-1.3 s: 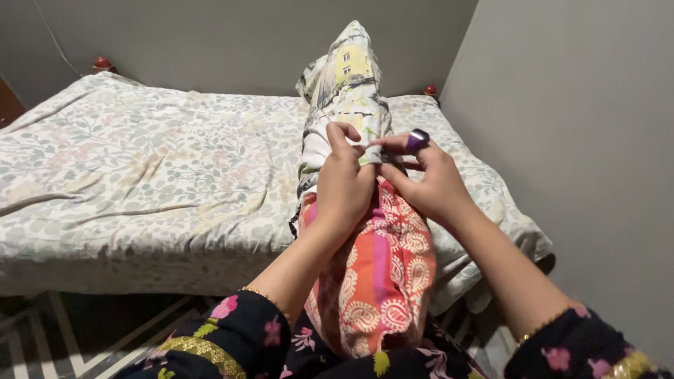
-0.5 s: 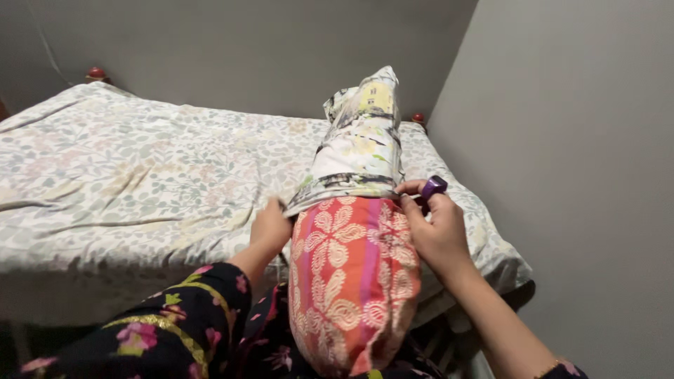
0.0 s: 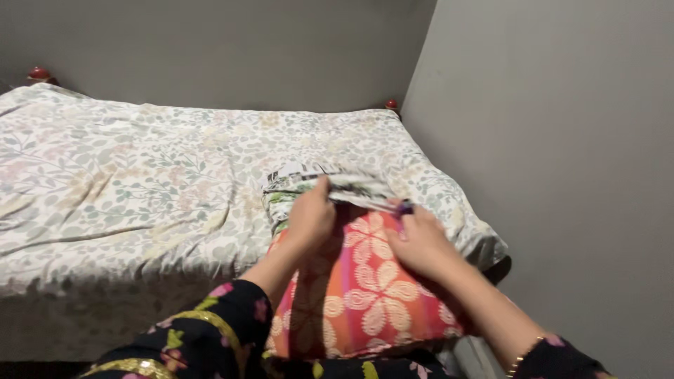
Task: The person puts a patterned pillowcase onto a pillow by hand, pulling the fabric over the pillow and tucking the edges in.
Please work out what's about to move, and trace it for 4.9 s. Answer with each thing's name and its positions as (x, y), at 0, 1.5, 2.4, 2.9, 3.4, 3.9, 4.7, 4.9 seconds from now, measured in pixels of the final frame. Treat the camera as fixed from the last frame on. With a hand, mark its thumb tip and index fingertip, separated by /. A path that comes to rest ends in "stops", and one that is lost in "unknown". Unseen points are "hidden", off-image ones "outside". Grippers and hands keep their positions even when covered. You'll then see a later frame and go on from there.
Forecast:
red-orange paisley pillow: (360, 274) (353, 292) (310, 228) (349, 281) (329, 279) (361, 298) (377, 307) (372, 301)
white printed pillowcase: (332, 187) (274, 219) (263, 79) (310, 172) (329, 169) (324, 192) (347, 225) (349, 219)
left hand: (321, 198)/(326, 187) (292, 248)/(270, 242) (323, 73)/(330, 65) (346, 187)/(348, 175) (326, 202)/(324, 185) (312, 256)/(310, 242) (280, 280)/(279, 273) (296, 236)/(300, 230)
right hand: (393, 227)/(399, 206) (319, 239)/(327, 233) (380, 130)/(374, 127) (372, 212)/(375, 202) (362, 217)/(352, 200) (376, 224)/(362, 212) (435, 262)/(425, 256) (419, 262)/(420, 262)

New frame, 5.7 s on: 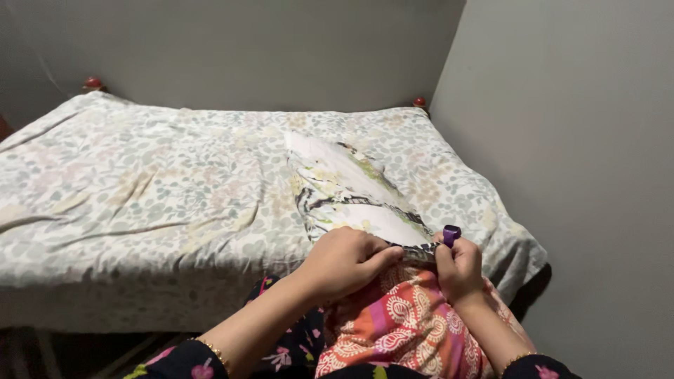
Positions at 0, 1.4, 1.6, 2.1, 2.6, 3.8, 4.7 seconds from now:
red-orange paisley pillow: (405, 316) (376, 295) (373, 293) (383, 281) (327, 197) (312, 247) (359, 230)
white printed pillowcase: (353, 200) (296, 222) (291, 223) (289, 213) (231, 87) (295, 156) (296, 229)
left hand: (399, 251)/(387, 258) (303, 249)/(290, 249) (287, 250)/(267, 260) (278, 240)/(277, 239) (317, 54)/(309, 58) (291, 155)/(292, 171) (325, 190)/(321, 188)
right hand: (441, 243)/(434, 247) (342, 236)/(341, 226) (345, 221)/(341, 220) (341, 194)/(335, 195) (397, 110)/(389, 109) (347, 195)/(350, 198) (407, 177)/(390, 175)

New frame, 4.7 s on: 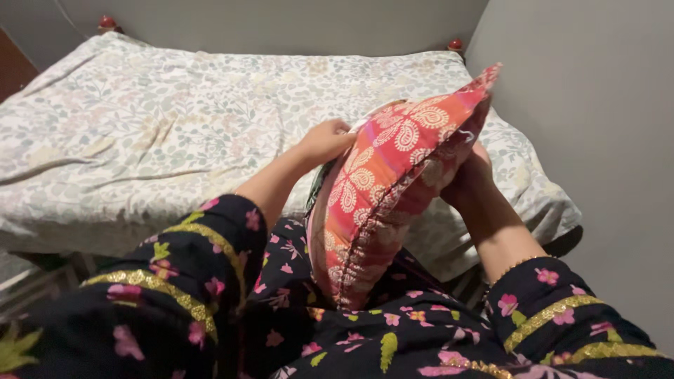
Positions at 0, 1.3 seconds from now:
red-orange paisley pillow: (390, 184) (360, 239)
white printed pillowcase: (321, 181) (333, 110)
left hand: (354, 138)/(350, 137) (335, 169)/(332, 187)
right hand: (451, 125)/(431, 122) (375, 156)/(388, 150)

